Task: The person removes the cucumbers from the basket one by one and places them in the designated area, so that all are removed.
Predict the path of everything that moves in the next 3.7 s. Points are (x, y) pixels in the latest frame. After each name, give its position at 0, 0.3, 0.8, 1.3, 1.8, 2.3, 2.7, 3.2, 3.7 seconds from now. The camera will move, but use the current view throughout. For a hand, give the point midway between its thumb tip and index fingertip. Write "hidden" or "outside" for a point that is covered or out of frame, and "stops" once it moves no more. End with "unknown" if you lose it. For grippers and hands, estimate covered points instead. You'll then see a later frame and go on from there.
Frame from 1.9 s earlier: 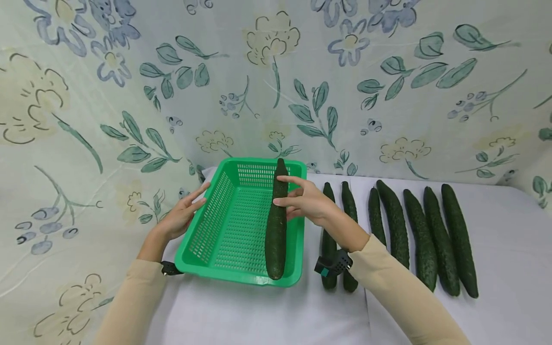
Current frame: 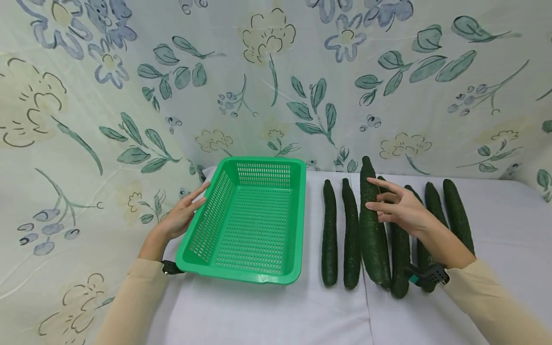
large dark green cucumber: (370, 220) (391, 219) (429, 218) (453, 221) (470, 228) (484, 234) (494, 238) (495, 241) (490, 241)
right hand: (374, 189) (395, 188) (436, 190) (459, 194) (475, 199) (492, 203) (499, 208) (496, 210) (489, 211)

